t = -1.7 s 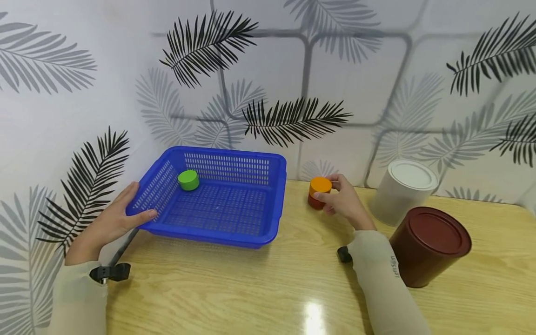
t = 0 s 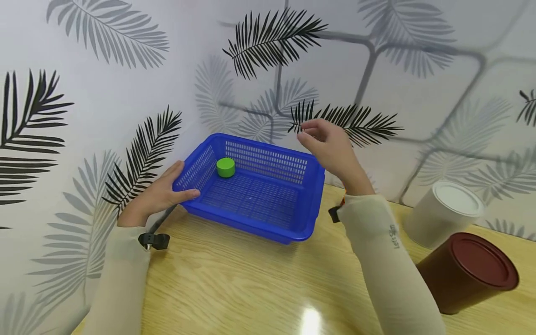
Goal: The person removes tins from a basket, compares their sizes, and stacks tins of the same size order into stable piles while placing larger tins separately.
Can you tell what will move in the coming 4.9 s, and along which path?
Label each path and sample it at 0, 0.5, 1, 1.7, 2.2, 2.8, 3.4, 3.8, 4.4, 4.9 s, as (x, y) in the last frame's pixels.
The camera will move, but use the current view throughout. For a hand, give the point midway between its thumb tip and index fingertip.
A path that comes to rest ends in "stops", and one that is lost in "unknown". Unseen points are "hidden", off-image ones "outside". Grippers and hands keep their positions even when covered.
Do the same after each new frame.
small green round tin: (225, 167) (225, 167) (232, 171) (229, 173) (230, 152) (255, 132) (306, 128) (353, 152) (365, 183) (364, 184)
right hand: (298, 135) (240, 151) (237, 170) (233, 175) (233, 152) (254, 134) (303, 128) (345, 152) (358, 181) (357, 181)

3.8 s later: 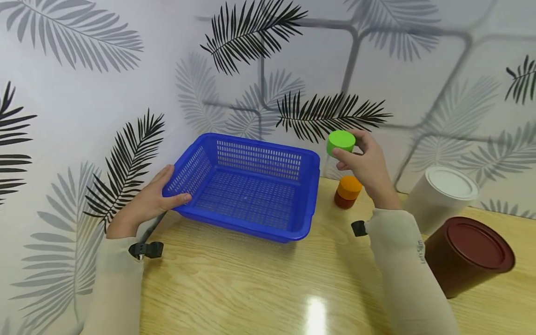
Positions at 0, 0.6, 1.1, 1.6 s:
small green round tin: (341, 143) (356, 175) stops
right hand: (333, 144) (350, 173) stops

